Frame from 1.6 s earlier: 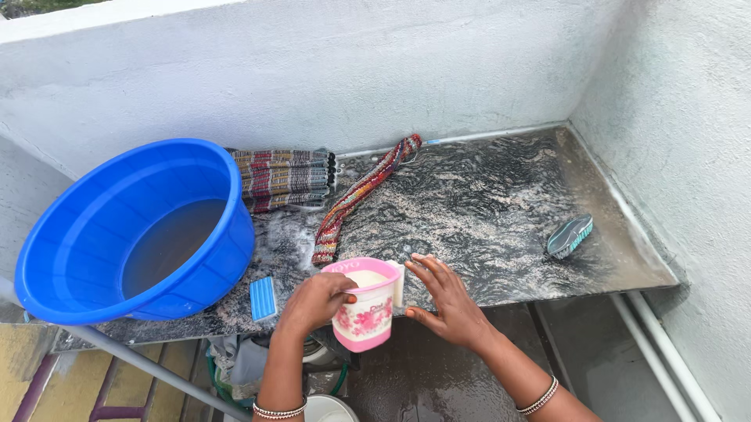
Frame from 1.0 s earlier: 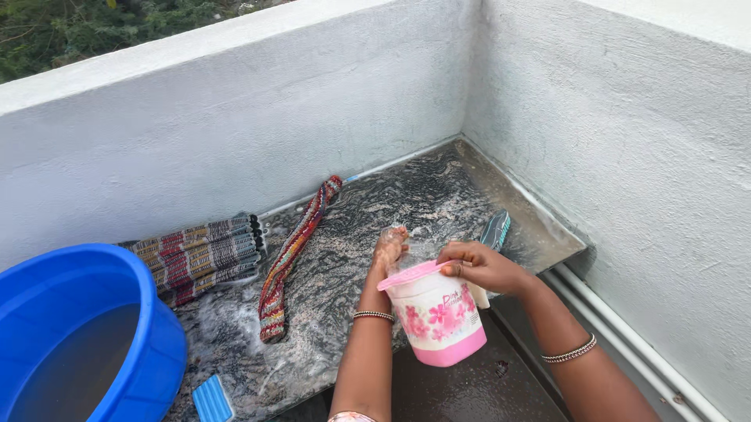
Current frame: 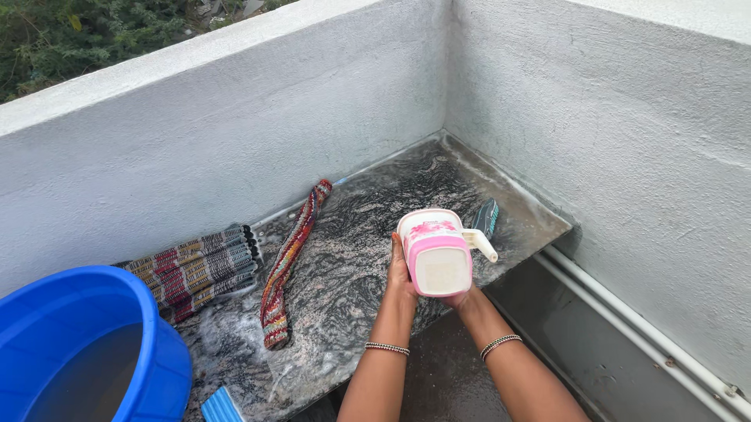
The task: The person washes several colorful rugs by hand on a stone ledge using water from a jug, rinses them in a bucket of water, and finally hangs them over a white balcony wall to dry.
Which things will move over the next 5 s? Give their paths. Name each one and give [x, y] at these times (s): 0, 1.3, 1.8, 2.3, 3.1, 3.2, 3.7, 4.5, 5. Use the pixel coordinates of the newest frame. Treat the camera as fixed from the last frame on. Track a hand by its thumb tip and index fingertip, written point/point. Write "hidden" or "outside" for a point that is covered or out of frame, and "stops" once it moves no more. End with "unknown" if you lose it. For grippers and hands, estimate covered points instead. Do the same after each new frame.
pink and white floral jug: [437, 252] outside outside outside outside outside outside outside outside
left hand: [393, 231]/[419, 226] outside outside outside outside outside outside outside outside
right hand: [441, 250]/[429, 248] outside outside outside outside outside outside outside outside

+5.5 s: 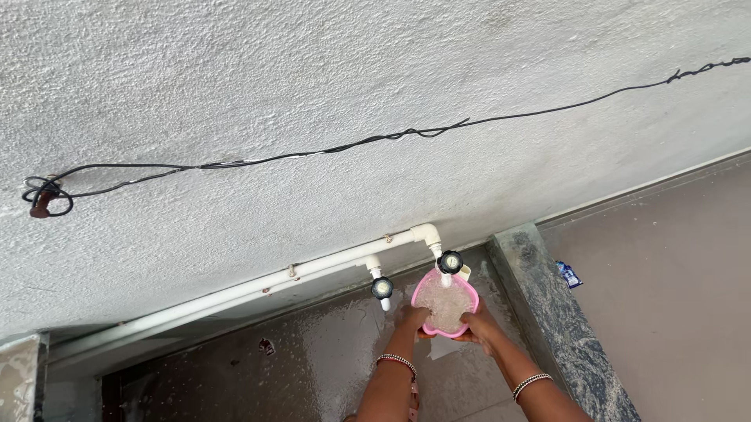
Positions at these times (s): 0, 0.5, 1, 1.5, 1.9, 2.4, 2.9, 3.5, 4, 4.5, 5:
pink and white floral jug: [445, 304] [437, 310] [386, 356] outside outside outside outside outside outside hidden hidden
white bucket with colorful stripes: hidden hidden hidden hidden outside outside outside outside [389, 394] [475, 322] [455, 336]
black round tap knob: [449, 261] [446, 259] [469, 268] hidden hidden hidden hidden hidden [468, 229] [446, 255] [446, 253]
left hand: [431, 301]/[422, 307] [419, 321]/[417, 316] [366, 380]/[362, 374] outside outside outside outside outside outside [448, 359]/[437, 353] [440, 365]/[418, 366]
right hand: [463, 314]/[469, 293] [437, 255]/[453, 258] [477, 280]/[465, 298] outside outside outside [293, 412]/[286, 413] [461, 273]/[458, 275] [458, 238]/[478, 222] [447, 271]/[445, 249] [439, 257]/[459, 254]

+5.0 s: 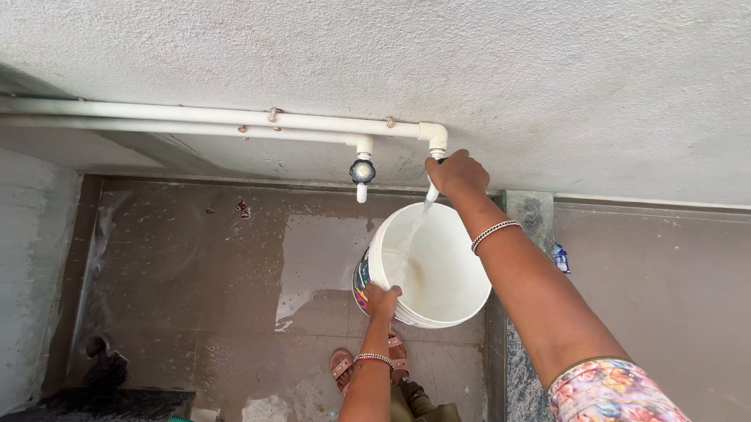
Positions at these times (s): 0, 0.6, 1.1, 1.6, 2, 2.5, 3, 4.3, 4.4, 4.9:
white bucket with colorful stripes: [425, 265] [350, 274] [255, 339] [215, 321] [312, 276] [425, 229] [424, 226] [393, 292] stops
black round tap knob: [442, 166] [449, 176] [454, 174] [451, 172] [454, 173] [460, 165] [467, 161] [494, 187] [492, 181] [475, 172]
left hand: [400, 290]/[377, 285] [347, 284]/[322, 286] [329, 257]/[291, 265] [309, 251]/[269, 254] [338, 255]/[296, 266] [390, 261]/[381, 257] [395, 255]/[372, 253] outside outside outside/[157, 411]
right hand: [432, 165]/[457, 171] [438, 181]/[456, 166] [443, 177]/[459, 160] [439, 175]/[455, 156] [440, 182]/[456, 162] [450, 176]/[471, 161] [480, 172]/[455, 156] [473, 192]/[496, 162] [472, 180]/[499, 158] [456, 171]/[493, 161]

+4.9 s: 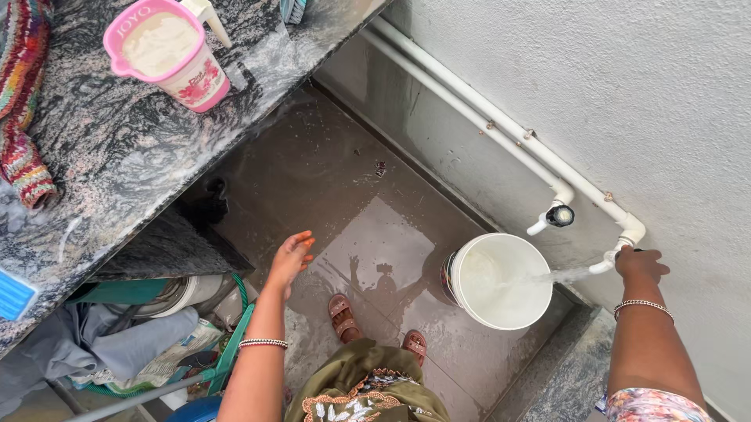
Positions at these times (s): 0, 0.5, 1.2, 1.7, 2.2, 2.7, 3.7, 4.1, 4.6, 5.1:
pink and white floral jug: [167, 55] [167, 55] [167, 55] [147, 57] outside outside outside outside outside [33, 23]
oval multicolored braided rug: [20, 88] [20, 88] [20, 88] [20, 88] outside outside outside outside stops
left hand: [306, 245]/[309, 235] [325, 234]/[329, 225] [196, 208]/[198, 198] [94, 181]/[85, 172] [20, 147]/outside outside [60, 141]/[74, 133] [93, 127]/[71, 106] [73, 66]/[79, 65] [123, 91]/[89, 77]
right hand: [621, 242]/[654, 256] [637, 241]/[668, 264] [319, 187]/[316, 174] [181, 93]/[162, 75] [177, 8]/[180, 2] [91, 37]/outside [129, 10]/outside outside [47, 54]/[32, 53] [36, 22]/[36, 16]

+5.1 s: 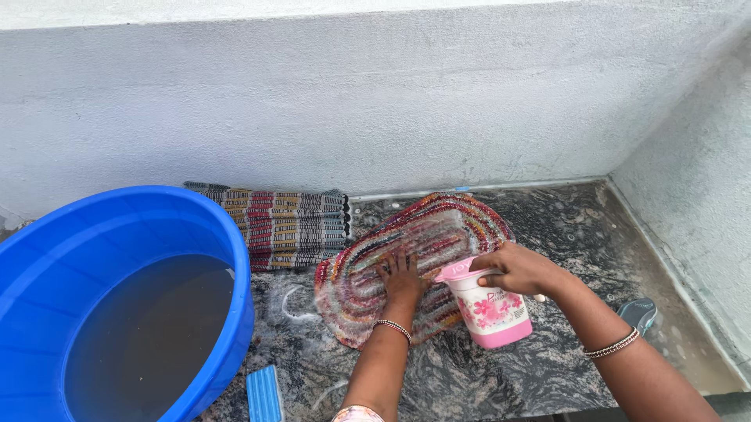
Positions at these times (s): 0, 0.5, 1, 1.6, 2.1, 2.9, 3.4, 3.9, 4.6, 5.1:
pink and white floral jug: [487, 302] [540, 320] [486, 395] [508, 340] [481, 311] [303, 294] stops
blue ridged soap bar: [264, 395] [264, 395] [264, 395] [264, 395] [264, 395] [264, 395] [272, 383] outside outside outside
left hand: [430, 282]/[412, 254] [420, 303]/[410, 275] [437, 308]/[422, 292] [447, 277]/[452, 272] [453, 285]/[443, 263] [298, 397]/[249, 403] [295, 390]/[262, 398] outside outside [385, 346]/[379, 324]
right hand: [477, 288]/[469, 271] [541, 313]/[535, 295] [482, 339]/[475, 340] [493, 293]/[474, 292] [467, 270]/[458, 265] [380, 388]/[369, 376] [376, 383]/[369, 367] [378, 375]/[371, 363] [369, 373]/[368, 355] [416, 311]/[420, 285]

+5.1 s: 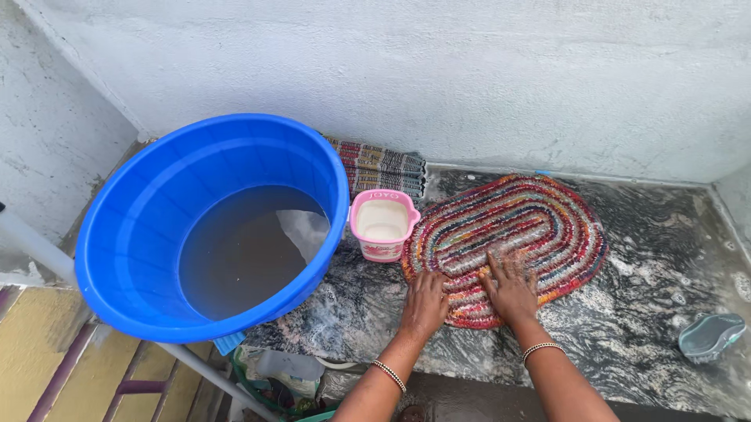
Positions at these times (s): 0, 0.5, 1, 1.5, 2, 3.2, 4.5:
oval multicolored braided rug: [505, 247] [514, 266] [542, 273] [535, 276] [504, 282] [511, 287] [517, 296]
left hand: [446, 298]/[443, 276] [492, 290]/[455, 247] [501, 313]/[482, 252] [469, 276]/[472, 260] [546, 286]/[511, 234] [577, 323]/[543, 273] [558, 322]/[571, 295]
right hand: [480, 274]/[487, 251] [547, 306]/[565, 302] [538, 312]/[548, 281] [506, 321]/[538, 289] [540, 342]/[569, 298] [560, 314]/[577, 291] [573, 337]/[579, 305]

